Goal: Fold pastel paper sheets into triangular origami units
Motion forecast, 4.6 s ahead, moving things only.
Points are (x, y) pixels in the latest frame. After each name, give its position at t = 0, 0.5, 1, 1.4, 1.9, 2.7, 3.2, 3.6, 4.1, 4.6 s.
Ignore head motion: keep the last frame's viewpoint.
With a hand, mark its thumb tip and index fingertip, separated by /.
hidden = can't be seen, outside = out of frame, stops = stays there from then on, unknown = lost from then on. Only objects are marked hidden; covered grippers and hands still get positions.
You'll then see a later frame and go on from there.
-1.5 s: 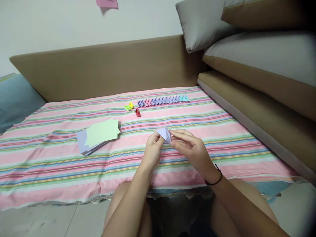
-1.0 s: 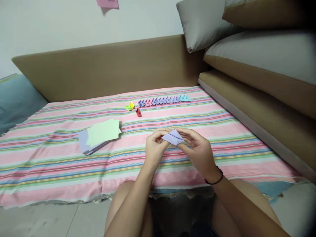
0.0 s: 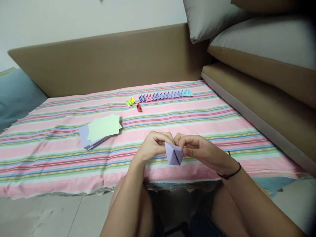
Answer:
lavender origami unit: (174, 154) (175, 152) (175, 135) (175, 133) (177, 134) (177, 131) (178, 130) (178, 135) stops
left hand: (179, 151)/(176, 151) (179, 150)/(175, 150) (178, 137)/(177, 135) (176, 133)/(174, 133) (173, 129)/(174, 132) (174, 132)/(171, 128) (175, 131)/(176, 129) (174, 136)/(176, 135) (178, 134)/(176, 137) (177, 133)/(177, 138)
right hand: (181, 151)/(183, 155) (182, 146)/(181, 152) (183, 133)/(179, 129) (182, 130)/(174, 129) (177, 134)/(175, 130) (183, 130)/(182, 128) (182, 130)/(181, 125) (182, 135)/(178, 129) (180, 133)/(177, 132) (180, 133)/(178, 135)

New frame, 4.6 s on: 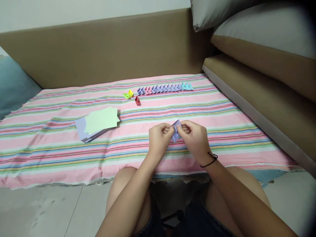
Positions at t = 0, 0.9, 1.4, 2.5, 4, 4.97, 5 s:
lavender origami unit: (176, 130) (175, 131) (172, 129) (172, 123) (178, 117) (177, 122) (177, 123)
left hand: (175, 127)/(175, 131) (177, 128)/(177, 127) (172, 127)/(173, 123) (177, 126)/(174, 124) stops
right hand: (178, 126)/(176, 128) (178, 126)/(175, 128) (174, 127)/(174, 129) (179, 124)/(176, 124) (181, 119)/(180, 116) (179, 132)/(177, 118) (180, 131)/(177, 119)

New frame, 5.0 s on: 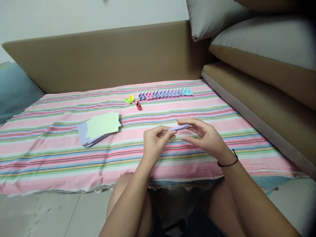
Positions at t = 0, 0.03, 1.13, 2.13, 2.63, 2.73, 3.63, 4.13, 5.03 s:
lavender origami unit: (179, 128) (179, 128) (176, 137) (175, 138) (175, 137) (175, 136) (175, 130) (173, 131) (176, 139)
left hand: (177, 132)/(177, 131) (178, 132)/(177, 131) (177, 133)/(176, 137) (176, 135)/(175, 137) (175, 136)/(173, 136) (173, 135)/(173, 135) (171, 131)/(171, 122) (169, 130)/(173, 125) (170, 142)/(177, 138)
right hand: (182, 137)/(179, 124) (182, 136)/(179, 125) (181, 132)/(181, 136) (178, 133)/(177, 135) (178, 131)/(179, 133) (177, 131)/(178, 134) (180, 127)/(174, 125) (178, 130)/(173, 135) (178, 133)/(177, 138)

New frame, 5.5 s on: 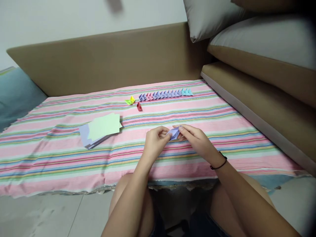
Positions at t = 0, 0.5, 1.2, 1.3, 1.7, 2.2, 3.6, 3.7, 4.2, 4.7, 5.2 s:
left hand: (172, 135)/(172, 134) (171, 134)/(171, 133) (173, 136)/(172, 132) (171, 136)/(172, 131) (173, 135)/(173, 132) (174, 135)/(171, 130) (172, 136)/(174, 133) (172, 136)/(174, 134) (177, 140)/(180, 134) stops
right hand: (179, 128)/(172, 129) (180, 130)/(173, 126) (179, 132)/(176, 121) (180, 134)/(173, 122) (179, 135)/(175, 122) (176, 132)/(174, 127) (176, 134)/(176, 134) (175, 134)/(178, 132) (179, 130)/(177, 131) stops

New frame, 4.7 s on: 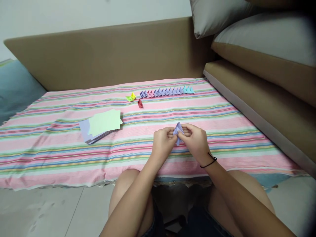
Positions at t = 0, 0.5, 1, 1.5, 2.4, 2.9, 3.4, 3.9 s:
lavender origami unit: (178, 132) (178, 131) (179, 130) (174, 127) (170, 133) (152, 133) (131, 123) (121, 114)
left hand: (178, 135)/(181, 131) (178, 136)/(181, 131) (181, 132)/(178, 128) (175, 126)/(171, 127) (168, 128)/(166, 132) (156, 126)/(156, 125) (135, 114)/(143, 118) (112, 112)/(126, 116)
right hand: (179, 130)/(177, 128) (180, 129)/(177, 128) (178, 129)/(178, 126) (173, 132)/(173, 130) (170, 137)/(172, 137) (163, 132)/(164, 126) (147, 129)/(146, 129) (137, 118)/(140, 121)

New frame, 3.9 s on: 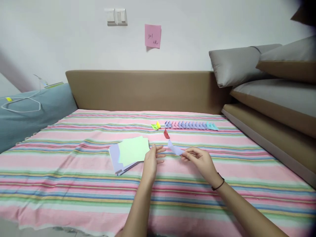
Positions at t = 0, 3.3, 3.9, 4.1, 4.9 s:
lavender origami unit: (175, 149) (162, 124) stops
pale green paper sheet: (133, 151) (133, 151) (135, 150) (135, 149) (126, 152)
left hand: (156, 141)/(164, 146) (143, 179)/(145, 173) (145, 168)/(148, 167) (149, 167)/(151, 168) (140, 156)/(141, 153)
right hand: (183, 153)/(182, 155) outside (207, 185)/(201, 183) (207, 185)/(201, 183) (208, 183)/(202, 182)

